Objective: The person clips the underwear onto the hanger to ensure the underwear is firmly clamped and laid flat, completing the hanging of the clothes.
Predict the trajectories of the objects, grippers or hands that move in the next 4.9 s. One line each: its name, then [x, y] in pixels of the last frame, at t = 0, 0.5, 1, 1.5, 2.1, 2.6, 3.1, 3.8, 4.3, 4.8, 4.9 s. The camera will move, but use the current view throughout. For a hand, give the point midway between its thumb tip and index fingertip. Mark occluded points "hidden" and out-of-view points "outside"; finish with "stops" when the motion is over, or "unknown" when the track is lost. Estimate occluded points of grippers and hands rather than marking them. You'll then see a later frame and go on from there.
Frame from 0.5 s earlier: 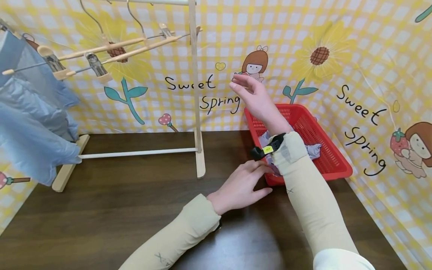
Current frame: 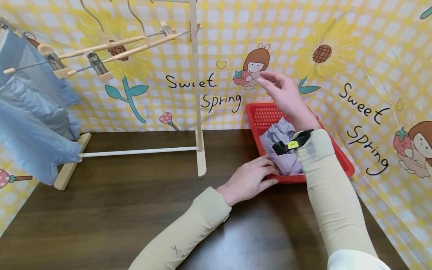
gray boxer briefs: [278, 135] [278, 135] [278, 135] [278, 135] [276, 140] [281, 133] [279, 117] [274, 114] [272, 117] [245, 122] [241, 123]
left hand: [269, 178] [268, 178] [268, 178] [268, 178] [268, 178] [268, 178] [268, 178] [237, 127] [217, 118] [191, 97] [184, 93]
right hand: [252, 77] [276, 87] [279, 110] [281, 123] [273, 137] [280, 114] [278, 91] [265, 77] [265, 77] [267, 77] [270, 74]

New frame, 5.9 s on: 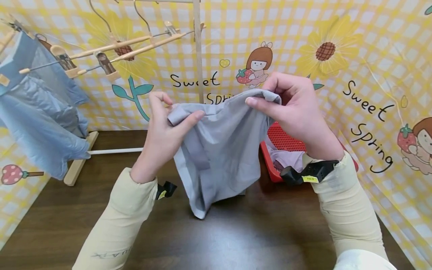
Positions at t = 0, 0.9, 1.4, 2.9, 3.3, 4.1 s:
gray boxer briefs: [219, 149] [209, 137] [197, 200] [193, 209] [197, 208] [198, 208]
left hand: [179, 111] [139, 94] unknown
right hand: [251, 103] [267, 118] [229, 139] [217, 177] [222, 173] [211, 207]

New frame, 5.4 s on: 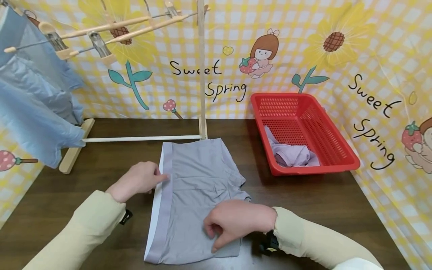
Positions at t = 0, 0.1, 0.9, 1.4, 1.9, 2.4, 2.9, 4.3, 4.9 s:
left hand: [159, 183] [160, 188] [152, 186] [157, 168] [159, 164] [160, 156] [161, 152] [140, 248] [118, 244]
right hand: [210, 241] [205, 244] [198, 250] [195, 253] [206, 251] [205, 249] [207, 249] [204, 251] [210, 248]

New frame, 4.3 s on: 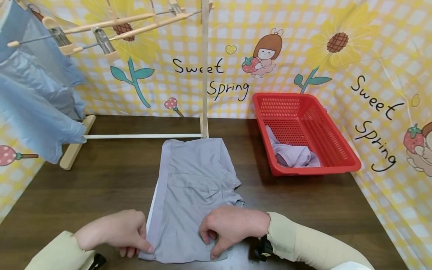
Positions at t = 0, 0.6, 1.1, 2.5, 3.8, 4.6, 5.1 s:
left hand: [140, 245] [119, 241] [130, 236] [148, 200] [176, 174] [175, 172] [167, 168]
right hand: [204, 249] [210, 247] [211, 249] [214, 247] [205, 176] [201, 100] [199, 59]

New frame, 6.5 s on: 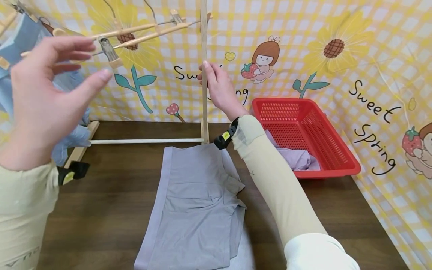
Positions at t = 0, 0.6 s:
left hand: [97, 59] [63, 7]

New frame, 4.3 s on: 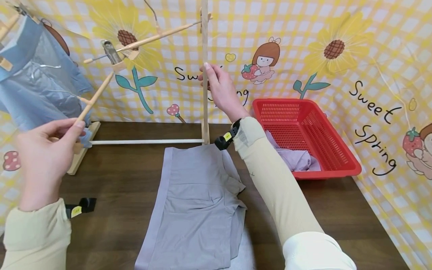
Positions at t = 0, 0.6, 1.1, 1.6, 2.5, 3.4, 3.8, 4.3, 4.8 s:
wooden clip hanger: [91, 103] [120, 128] [129, 146] [136, 175] [141, 197] [139, 200] stops
left hand: [79, 120] [105, 143] [119, 161] [129, 189] [131, 215] [130, 216] [127, 168] [144, 149] [151, 160]
right hand: [196, 68] [196, 68] [196, 68] [196, 68] [196, 69] [196, 70] [200, 95] [182, 128] [176, 138]

